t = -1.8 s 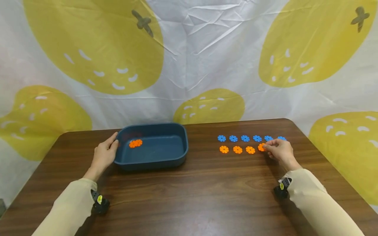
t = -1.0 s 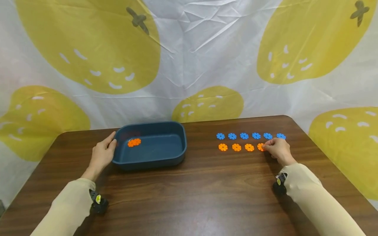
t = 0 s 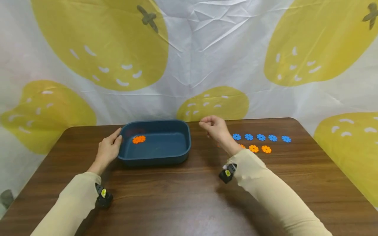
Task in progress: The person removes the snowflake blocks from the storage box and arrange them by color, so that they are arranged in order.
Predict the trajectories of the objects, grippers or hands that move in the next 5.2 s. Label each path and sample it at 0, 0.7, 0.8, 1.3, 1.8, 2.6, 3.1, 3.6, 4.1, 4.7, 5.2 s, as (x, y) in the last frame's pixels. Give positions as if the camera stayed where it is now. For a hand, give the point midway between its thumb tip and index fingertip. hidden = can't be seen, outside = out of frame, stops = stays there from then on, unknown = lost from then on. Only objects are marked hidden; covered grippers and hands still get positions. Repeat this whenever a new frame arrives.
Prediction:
orange snowflake block: (136, 140) (136, 140) (136, 140) (137, 140) (136, 140) (136, 142) (136, 142) (140, 136) (167, 125) (227, 124) (274, 138)
right hand: (202, 123) (149, 133) (147, 134) (144, 137) (142, 139) (143, 140) (144, 139) (147, 135) (173, 124) (231, 124) (274, 138)

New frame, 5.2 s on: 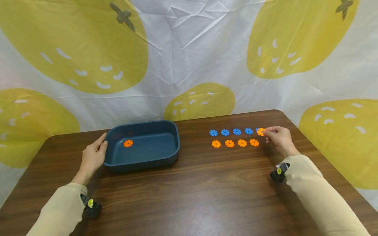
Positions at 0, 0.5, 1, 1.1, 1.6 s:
orange snowflake block: (261, 132) (267, 140) (266, 140) (266, 141) hidden
right hand: (261, 131) (267, 139) stops

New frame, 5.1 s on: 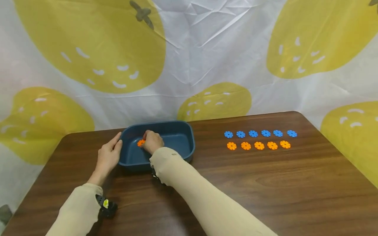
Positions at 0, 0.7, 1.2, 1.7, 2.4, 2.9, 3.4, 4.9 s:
orange snowflake block: (141, 142) (141, 143) (142, 142) (142, 143) (149, 133) (171, 124) (212, 119) hidden
right hand: (147, 142) (148, 142) (149, 141) (149, 140) (155, 131) (177, 123) (216, 118) unknown

